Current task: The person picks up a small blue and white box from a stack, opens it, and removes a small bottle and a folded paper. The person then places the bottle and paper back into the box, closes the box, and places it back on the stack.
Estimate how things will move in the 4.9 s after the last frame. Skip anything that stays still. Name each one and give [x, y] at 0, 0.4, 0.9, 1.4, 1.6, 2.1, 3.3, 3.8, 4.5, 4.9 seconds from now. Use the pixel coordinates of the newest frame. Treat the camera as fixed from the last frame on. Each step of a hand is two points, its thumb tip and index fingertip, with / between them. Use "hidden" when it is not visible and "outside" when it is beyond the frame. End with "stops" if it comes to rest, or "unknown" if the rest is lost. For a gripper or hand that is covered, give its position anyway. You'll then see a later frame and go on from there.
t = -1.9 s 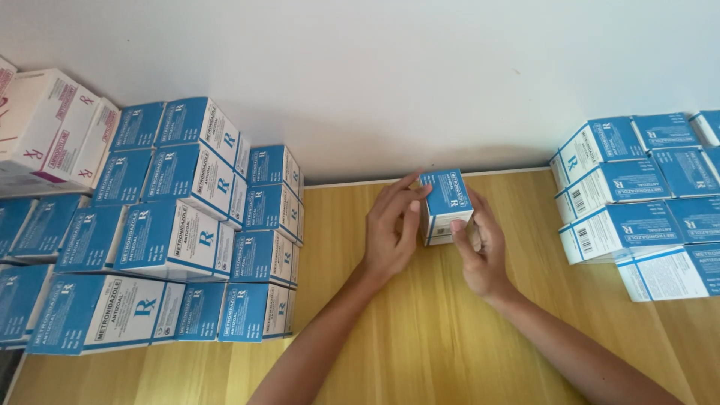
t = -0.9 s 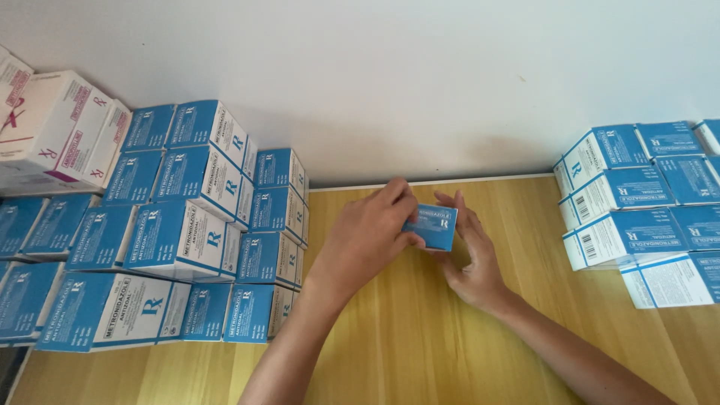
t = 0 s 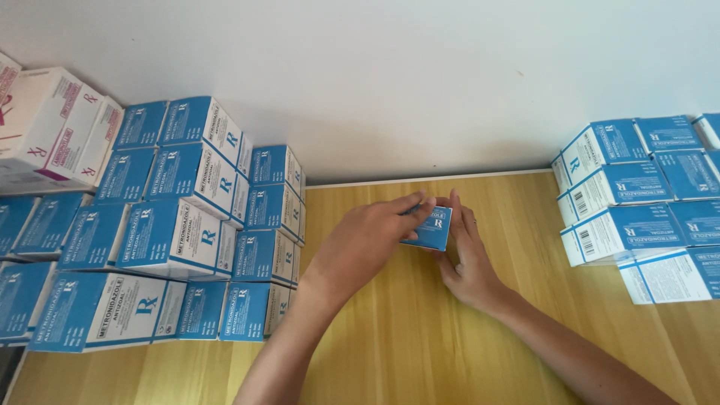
left hand: [408, 226]/[435, 198] [400, 233]/[428, 197] [414, 229]/[425, 193] [409, 222]/[424, 186] [408, 222]/[423, 186] [409, 223]/[425, 189] [404, 221]/[423, 188] [398, 221]/[424, 189] [415, 216]/[419, 196] [406, 215]/[418, 194]
right hand: [440, 252]/[456, 189] [436, 246]/[452, 186] [437, 241]/[450, 188] [431, 238]/[446, 190] [431, 238]/[442, 192] [431, 239]/[450, 189] stops

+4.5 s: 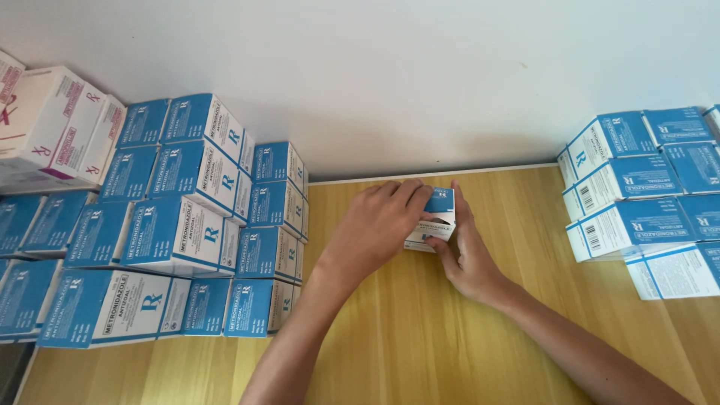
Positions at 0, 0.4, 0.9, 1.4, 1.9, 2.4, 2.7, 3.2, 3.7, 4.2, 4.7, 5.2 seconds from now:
small blue and white medicine box: [430, 219] [430, 219] [432, 221] [432, 222] [429, 223] [420, 222] [419, 226] [418, 225] [416, 222] [415, 225] [411, 229] [410, 229]
left hand: [416, 214]/[419, 193] [406, 213]/[419, 191] [418, 202]/[429, 186] [415, 206]/[426, 186] [419, 218]/[414, 204] [397, 201]/[418, 180] [380, 198]/[401, 167] [374, 213]/[396, 177] [413, 238]/[419, 199] [392, 230]/[412, 201] [385, 237]/[382, 221] [383, 242]/[368, 231]
right hand: [432, 241]/[456, 186] [430, 241]/[454, 185] [431, 240]/[455, 185] [430, 242]/[452, 186] [436, 244]/[446, 186] [428, 244]/[434, 194] [427, 251]/[432, 201] [426, 253]/[444, 197] [422, 259]/[421, 240] [428, 256]/[416, 237] [431, 248]/[447, 225] [448, 241]/[454, 223]

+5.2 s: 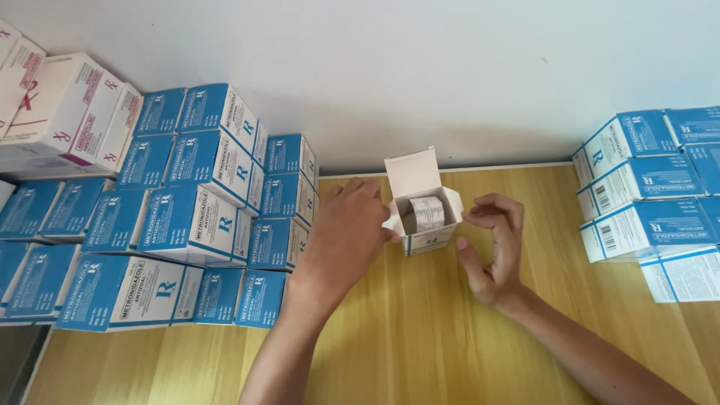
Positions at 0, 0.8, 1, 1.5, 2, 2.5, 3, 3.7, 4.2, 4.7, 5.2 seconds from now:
folded paper leaflet: [426, 213] [426, 213] [427, 213] [430, 216] [431, 208] [459, 212] [501, 234] [560, 244] [531, 261] stops
left hand: [396, 237]/[382, 225] [402, 213]/[395, 211] [436, 226]/[408, 218] [425, 205]/[408, 209] [420, 186]/[411, 191] [442, 201]/[437, 207] [474, 211]/[465, 192] [514, 308]/[530, 257] [479, 243]/[476, 236] [420, 212]/[416, 183] [425, 212]/[424, 181]
right hand: [462, 238]/[468, 220] [466, 239]/[469, 226] [466, 242]/[477, 224] [466, 246]/[477, 228] [464, 244]/[476, 228] [487, 237]/[540, 195] [529, 212]/[535, 209] [560, 236]/[562, 235] [502, 229]/[502, 205] [436, 225]/[428, 212] [422, 249]/[421, 201]

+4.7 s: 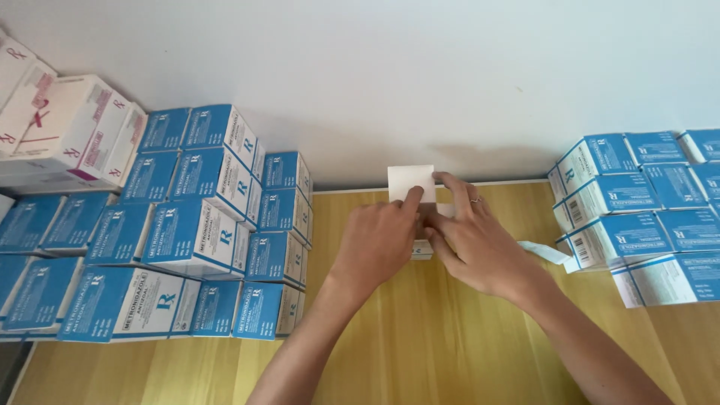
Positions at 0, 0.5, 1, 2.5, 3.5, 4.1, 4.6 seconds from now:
small blue and white medicine box: [413, 226] [418, 224] [417, 224] [499, 205] [505, 203] stops
small clear bottle: [419, 227] [418, 222] [417, 209] [414, 217] [423, 244] [428, 229] [426, 227]
left hand: [417, 223]/[413, 195] [423, 222]/[421, 193] [418, 196]/[413, 183] [422, 194]/[410, 186] [420, 199]/[417, 214] [422, 212]/[420, 193] [434, 229]/[421, 190]
right hand: [432, 235]/[425, 222] [419, 258]/[418, 212] [423, 245]/[434, 181] [510, 227]/[527, 132] [421, 247]/[416, 219] [446, 217]/[421, 208] [447, 221]/[430, 205]

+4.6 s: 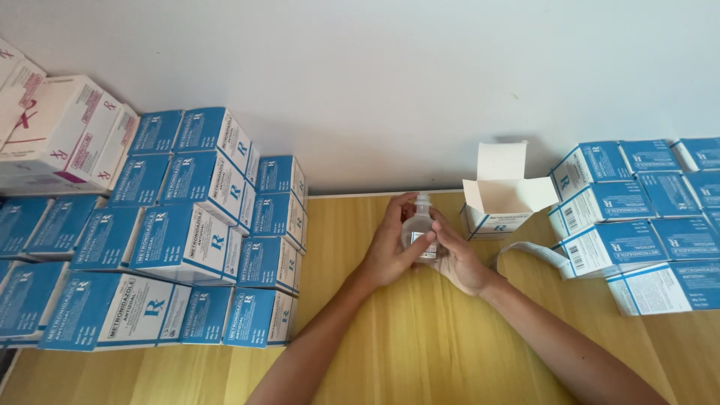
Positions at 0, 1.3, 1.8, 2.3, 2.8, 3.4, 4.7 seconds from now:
left hand: [429, 235]/[416, 195] [410, 216]/[416, 195] [405, 214]/[414, 197] [403, 213]/[414, 196] [409, 214]/[411, 193] [424, 229]/[411, 191] [402, 217]/[401, 196]

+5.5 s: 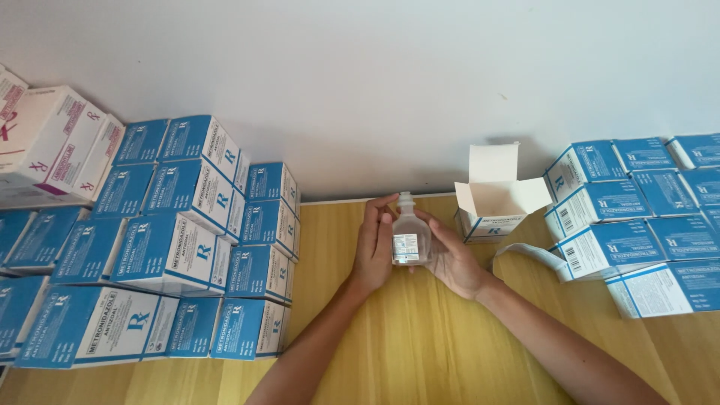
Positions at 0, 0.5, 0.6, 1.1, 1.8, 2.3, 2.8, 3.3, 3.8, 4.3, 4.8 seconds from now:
left hand: [387, 216]/[397, 199] [389, 212]/[400, 202] [392, 215]/[401, 205] [409, 233]/[412, 208] [383, 218]/[398, 199] [384, 221]/[400, 199] [385, 220]/[397, 197] [390, 222]/[395, 193] [393, 222]/[394, 194] [383, 215]/[395, 197] [391, 225]/[393, 198]
right hand: [436, 222]/[408, 212] [433, 225]/[408, 212] [434, 226]/[408, 214] [428, 242]/[402, 217] [433, 223]/[407, 213] [433, 224]/[404, 215] [434, 221]/[407, 216] [433, 223]/[412, 209] stops

